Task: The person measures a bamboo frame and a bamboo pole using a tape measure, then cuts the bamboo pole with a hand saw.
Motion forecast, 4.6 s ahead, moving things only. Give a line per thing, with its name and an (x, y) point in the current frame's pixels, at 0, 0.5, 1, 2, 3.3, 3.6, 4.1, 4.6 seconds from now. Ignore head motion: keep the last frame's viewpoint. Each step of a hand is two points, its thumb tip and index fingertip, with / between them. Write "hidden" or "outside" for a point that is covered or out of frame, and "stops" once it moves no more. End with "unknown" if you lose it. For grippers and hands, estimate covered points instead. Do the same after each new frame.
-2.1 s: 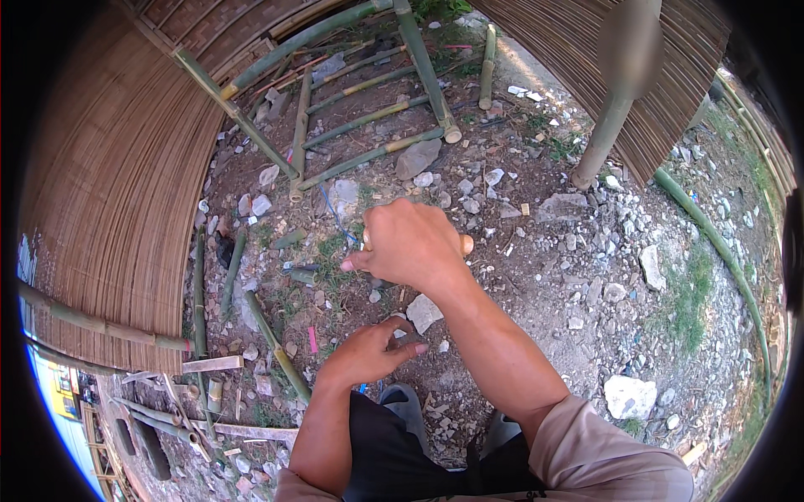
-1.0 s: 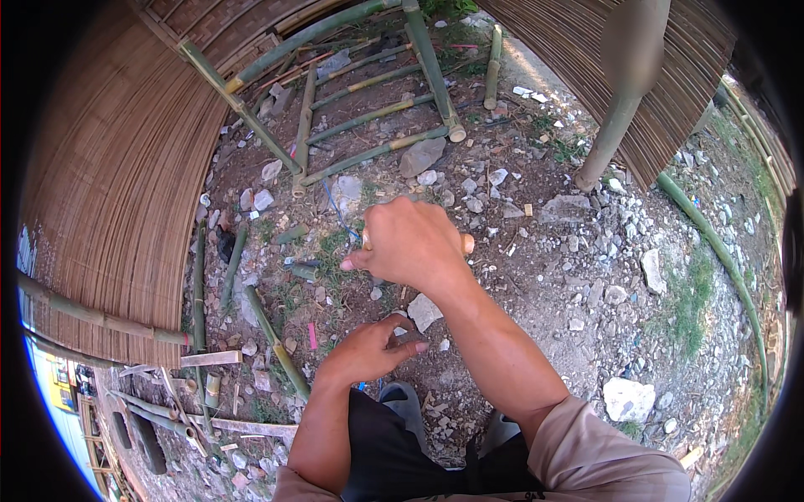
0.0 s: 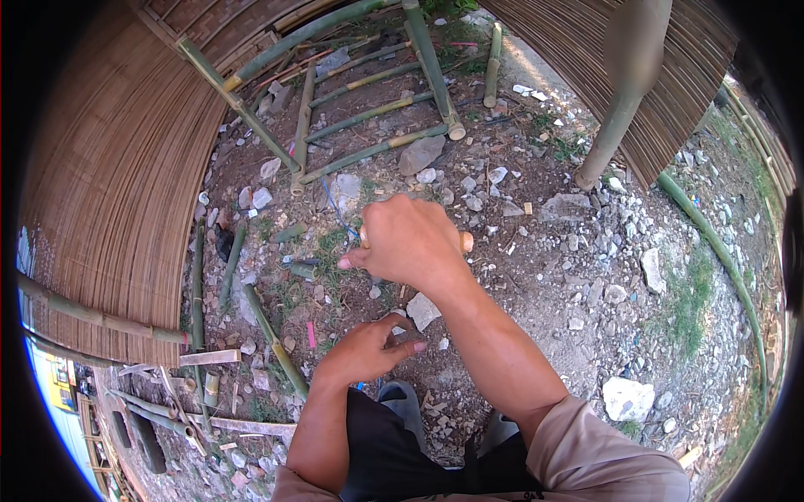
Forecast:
hand saw with wooden handle: (466, 241) (464, 243) (464, 242) (371, 250) (361, 227) stops
turquoise tape measure: (361, 385) (361, 385) (361, 385) (361, 385) hidden (399, 397) (380, 366) (361, 329)
left hand: (422, 348)/(404, 329) (422, 349)/(407, 333) (422, 350)/(403, 331) (475, 418)/(468, 390) (403, 380)/(385, 363) (379, 389)/(367, 394) (368, 342)/(363, 341) (369, 315)/(376, 324)
right hand: (349, 267)/(386, 244) (350, 268)/(387, 243) (347, 266)/(385, 243) (349, 240)/(362, 213) (395, 259)/(385, 247) (348, 271)/(345, 261) (367, 274)/(361, 265) (339, 274)/(334, 267)

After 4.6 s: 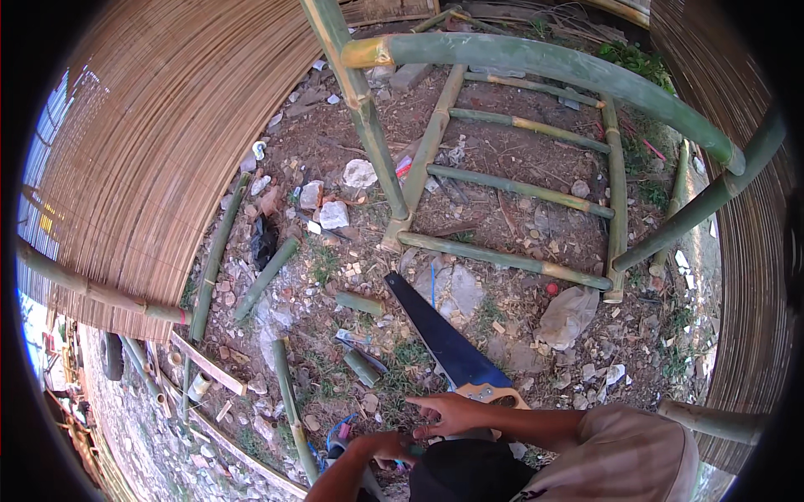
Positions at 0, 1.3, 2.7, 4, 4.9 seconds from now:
turquoise tape measure: (404, 459) (523, 308) (779, 212) (768, 208) (767, 206)
left hand: (422, 460)/(419, 451) (569, 215)/(583, 227) (360, 69)/(352, 78) (332, 74)/(338, 74) (329, 75)/(335, 74)
right hand: (418, 436)/(409, 398) (564, 277)/(588, 214) (743, 205)/(744, 189) (751, 201)/(752, 194) (751, 199)/(754, 190)

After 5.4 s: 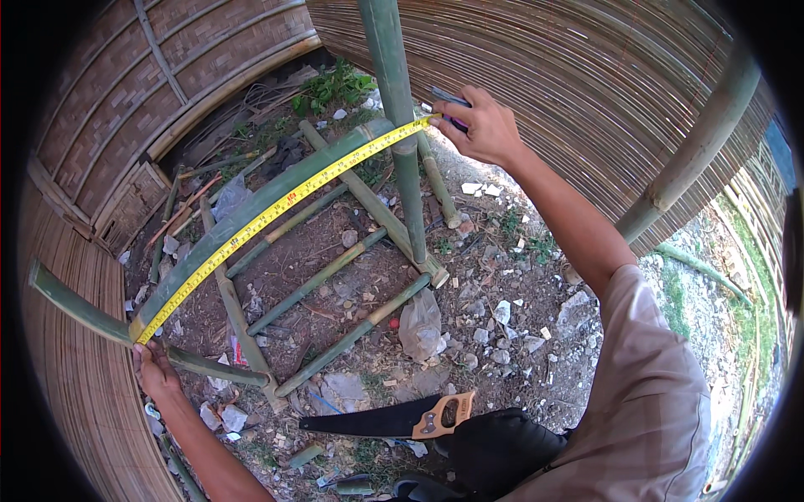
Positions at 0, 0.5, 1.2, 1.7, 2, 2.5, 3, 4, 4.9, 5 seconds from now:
turquoise tape measure: (452, 110) (450, 108) (455, 112) (454, 108) (455, 106) (455, 105) (455, 103) (456, 107) (473, 104) (473, 104)
left hand: (137, 341)/(139, 337) (136, 342)/(138, 338) (137, 342)/(138, 338) (136, 344)/(137, 338) (139, 342)/(139, 337) (139, 340)/(139, 339) (139, 339)/(139, 341) (140, 338)/(139, 342) (163, 344)/(157, 347) (174, 353)/(163, 351)
right hand: (436, 124)/(438, 112) (434, 120)/(435, 109) (448, 124)/(439, 116) (444, 119)/(437, 106) (445, 117)/(439, 108) (445, 117)/(438, 104) (446, 115)/(439, 106) (449, 115)/(438, 104) (461, 102)/(454, 89) (459, 106)/(452, 92)

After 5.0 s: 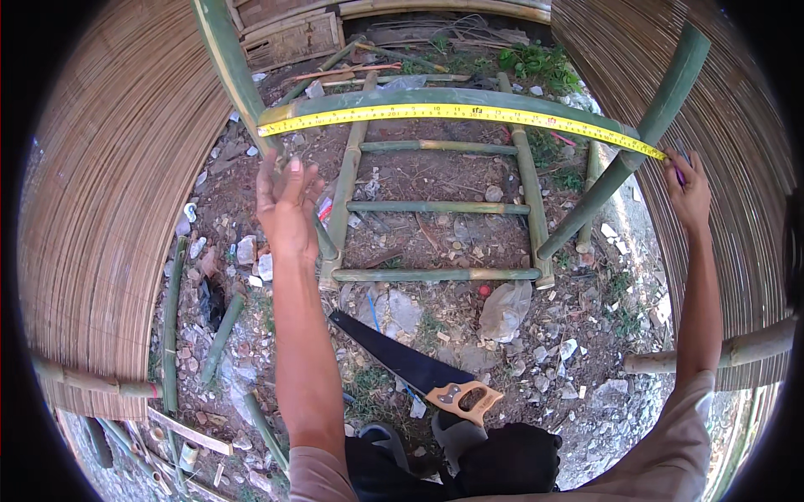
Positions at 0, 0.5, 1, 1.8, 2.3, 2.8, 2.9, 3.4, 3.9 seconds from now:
turquoise tape measure: (678, 172) (669, 169) (676, 166) (674, 159) (682, 184) (609, 309) (578, 328) (589, 336) (470, 313)
long green bamboo pole: (265, 430) (265, 430) (265, 430) (265, 430) (265, 430) (265, 430) (265, 430) (258, 496) (264, 488)
left hand: (296, 163)/(277, 156) (293, 171)/(277, 152) (279, 168)/(270, 146) (277, 168)/(271, 147) (280, 169)/(277, 155) (406, 377)/(404, 378) (397, 393)/(403, 388) (303, 466)/(281, 468) (302, 428)/(282, 433)
right hand: (669, 165)/(669, 151) (664, 162)/(662, 150) (665, 165)/(664, 154) (659, 157)/(662, 151) (669, 171)/(673, 161) (601, 304)/(601, 298) (575, 325)/(576, 320) (585, 339)/(587, 335) (460, 293)/(467, 289)

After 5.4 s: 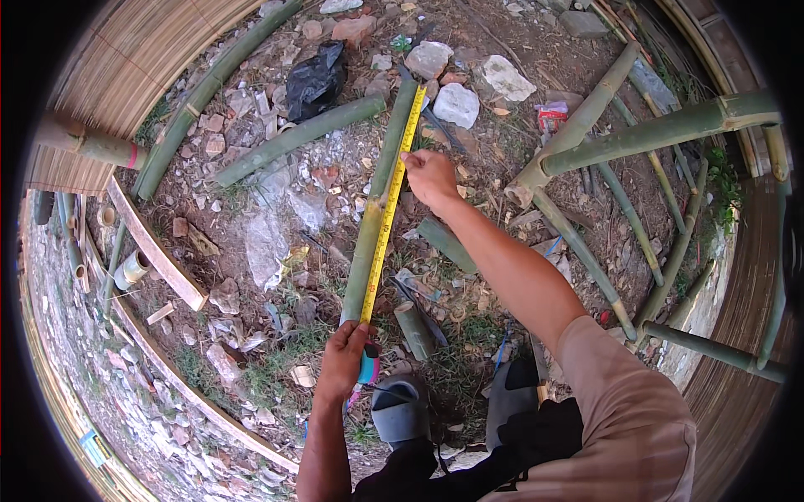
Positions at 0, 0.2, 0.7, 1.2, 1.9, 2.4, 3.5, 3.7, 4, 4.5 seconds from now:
hand saw with wooden handle: (539, 364) (539, 364) (539, 364) (539, 364) (539, 364) (527, 328) (540, 402) (540, 402) (538, 362) (560, 340)
turquoise tape measure: (367, 366) (369, 365) (338, 448) (336, 479) (329, 400) (276, 407) (276, 407) (276, 407) (276, 407) hidden
long green bamboo pole: (366, 257) (361, 262) (346, 350) (343, 371) (351, 309) (347, 290) (347, 361) (356, 350) (353, 307) (374, 280)
short green bamboo offcut: (447, 245) (447, 245) (447, 245) (447, 245) (447, 245) (447, 245) (375, 275) stops
left hand: (362, 325)/(373, 332) (363, 328)/(373, 333) (336, 418)/(345, 422) (331, 451)/(335, 456) (319, 368)/(312, 373) (359, 315)/(332, 301) (364, 385)/(339, 368) (368, 374)/(357, 359) (369, 320)/(350, 308) (383, 310)/(352, 294)
right hand: (401, 156)/(405, 166) (398, 150)/(403, 159) (380, 181)/(408, 166) (368, 315)/(341, 293) (466, 352)/(471, 314) (534, 399)/(556, 379) (427, 308)/(433, 273) (535, 362)/(547, 348) (544, 417)/(554, 398) (583, 422)/(588, 397)

